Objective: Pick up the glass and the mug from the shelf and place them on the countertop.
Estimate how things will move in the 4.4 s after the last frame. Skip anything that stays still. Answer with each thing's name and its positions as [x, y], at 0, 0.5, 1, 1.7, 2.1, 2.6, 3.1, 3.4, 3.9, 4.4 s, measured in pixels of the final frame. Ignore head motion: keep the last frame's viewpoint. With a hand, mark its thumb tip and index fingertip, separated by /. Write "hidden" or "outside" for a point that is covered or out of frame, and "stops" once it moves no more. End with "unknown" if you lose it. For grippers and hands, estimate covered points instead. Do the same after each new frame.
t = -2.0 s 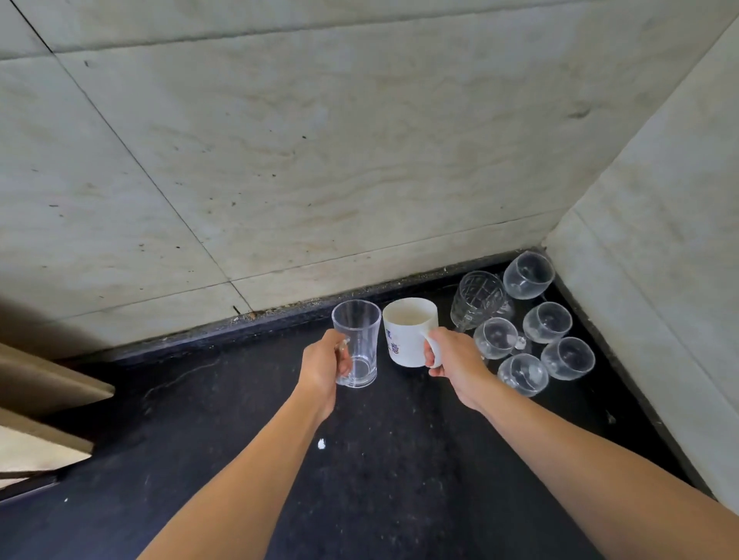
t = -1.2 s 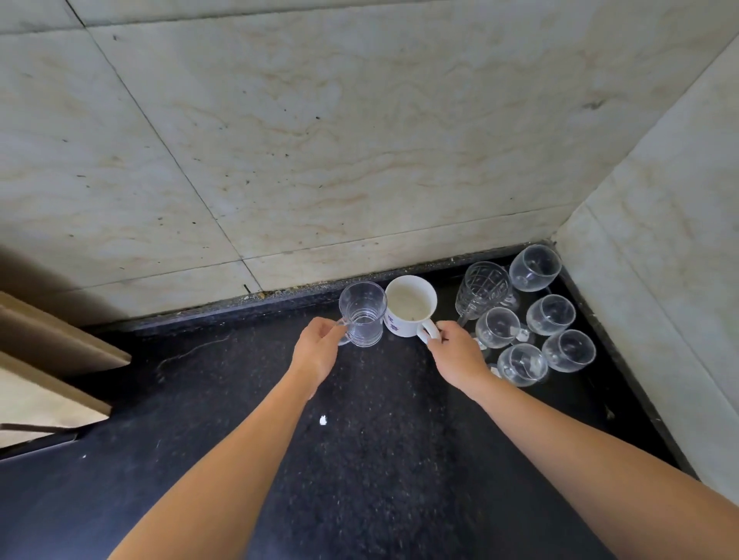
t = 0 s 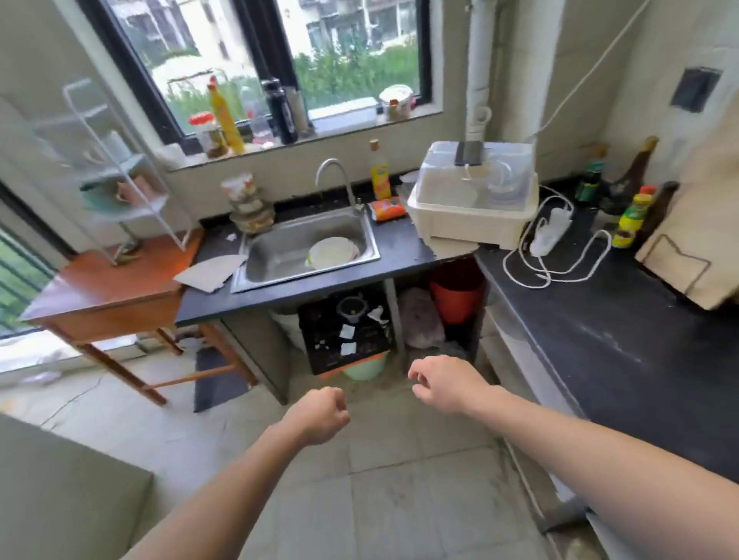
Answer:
ribbed clear glass mug: hidden [47, 156] [47, 156] [47, 156] [47, 156] [44, 160] [52, 162] [38, 168] [31, 213] [111, 251]
white mug with orange print: [113, 148] [113, 148] [113, 148] [113, 148] [113, 148] [110, 155] [111, 159] [95, 166] [91, 207] [160, 257]
left hand: [345, 412]/[344, 413] [75, 445]/[80, 449] outside outside outside/[2, 199] [20, 153]/[23, 157] [24, 150]/[28, 159] [9, 157]/[13, 166] [9, 200]/outside [105, 235]/[89, 244]
right hand: [413, 383]/[409, 375] [145, 383]/[148, 377] [43, 313]/[46, 311] [7, 222]/[10, 219] [35, 168]/[39, 165] [58, 149]/[59, 157] [73, 151]/[65, 157] [60, 158]/[54, 163] [55, 194]/[45, 200] [131, 247]/[111, 259]

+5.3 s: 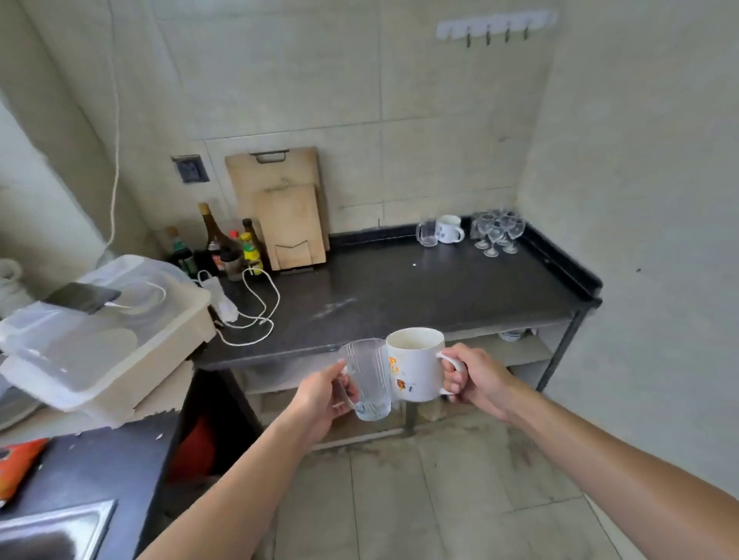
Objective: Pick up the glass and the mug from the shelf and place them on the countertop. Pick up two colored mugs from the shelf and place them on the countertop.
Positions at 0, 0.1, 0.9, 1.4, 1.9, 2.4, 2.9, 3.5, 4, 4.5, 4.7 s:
ribbed clear glass mug: [367, 379] [382, 345] [457, 260] [441, 244] stops
white mug with orange print: [416, 364] [431, 336] [490, 255] [468, 241] [460, 239] stops
left hand: [342, 365]/[345, 380] [359, 331]/[361, 346] [444, 247]/[451, 249] [434, 234]/[440, 235] [430, 236]/[436, 241] [433, 239]/[439, 245] [435, 244]/[436, 248] [422, 333]/[424, 338] outside unknown
right hand: [444, 353]/[455, 372] [458, 328]/[468, 344] [507, 246]/[513, 248] [478, 234]/[480, 237] [469, 233]/[468, 237] [471, 243]/[472, 244] [478, 237]/[474, 239] [424, 295]/[420, 302] outside unknown

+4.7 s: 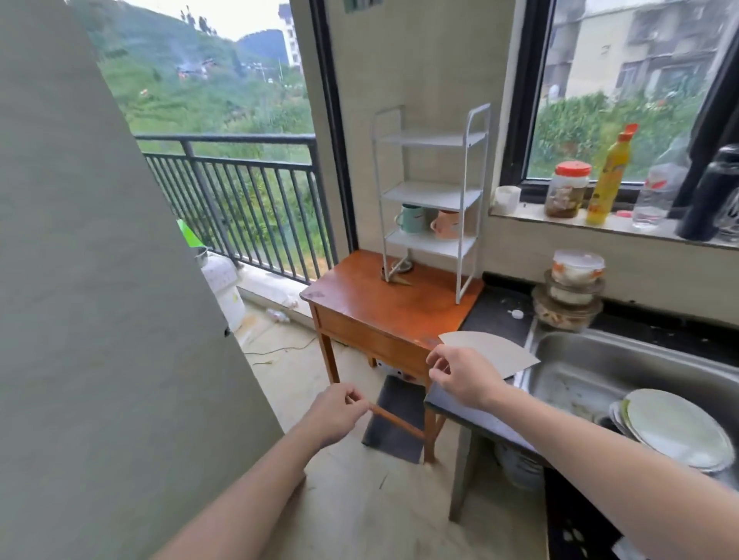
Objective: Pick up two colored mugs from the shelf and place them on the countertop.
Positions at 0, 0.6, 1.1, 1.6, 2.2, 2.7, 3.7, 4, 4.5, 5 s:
teal mug: [412, 218] [412, 218] [412, 218] [408, 224] [403, 229] [401, 261] outside outside hidden hidden
salmon pink mug: [447, 224] [447, 224] [447, 224] [441, 229] [433, 235] [421, 263] outside outside hidden hidden
left hand: [365, 400]/[365, 409] [349, 279]/[347, 282] [381, 236]/[382, 237] [399, 218]/[400, 214] [393, 229]/[393, 226] [390, 251]/[392, 253] outside outside unknown
right hand: [429, 369]/[427, 366] [398, 270]/[400, 267] [413, 238]/[420, 235] [429, 224]/[428, 228] [435, 229]/[430, 236] [427, 261]/[417, 267] outside unknown

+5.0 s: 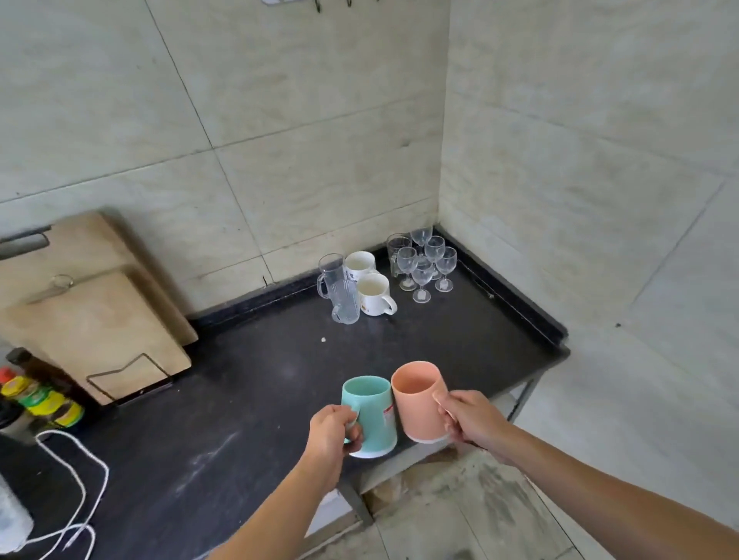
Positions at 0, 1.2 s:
teal mug: [369, 416] [353, 316]
salmon pink mug: [420, 402] [385, 308]
left hand: [347, 418]/[356, 419] [352, 350]/[349, 344]
right hand: [438, 392]/[446, 417] [405, 320]/[404, 329]

